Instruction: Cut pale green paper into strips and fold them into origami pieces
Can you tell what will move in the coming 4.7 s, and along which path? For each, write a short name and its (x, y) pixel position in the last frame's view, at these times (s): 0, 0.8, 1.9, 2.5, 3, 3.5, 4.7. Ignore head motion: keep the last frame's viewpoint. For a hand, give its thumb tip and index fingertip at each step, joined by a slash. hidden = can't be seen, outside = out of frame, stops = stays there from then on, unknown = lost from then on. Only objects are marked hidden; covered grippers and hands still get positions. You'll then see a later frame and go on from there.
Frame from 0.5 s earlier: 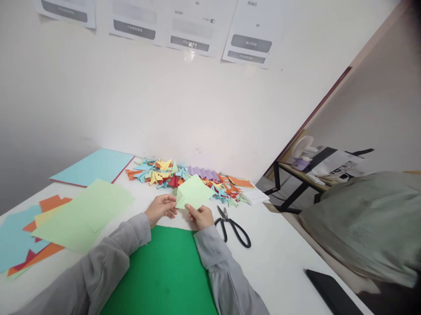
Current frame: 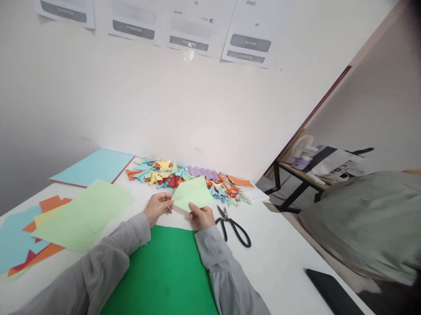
folded pale green paper: (192, 194) (178, 236) (175, 237) (171, 232) (171, 238) (172, 237) (179, 223)
left hand: (176, 201)/(173, 200) (181, 209)/(179, 206) (180, 206)/(177, 209) (178, 202)/(175, 204) (182, 209)/(178, 208) (181, 203)/(177, 210) (176, 200)/(173, 201)
right hand: (188, 203)/(189, 211) (184, 208)/(184, 212) (179, 213)/(181, 217) (184, 213)/(187, 218) (176, 215)/(180, 218) (175, 217)/(180, 221) (188, 204)/(189, 209)

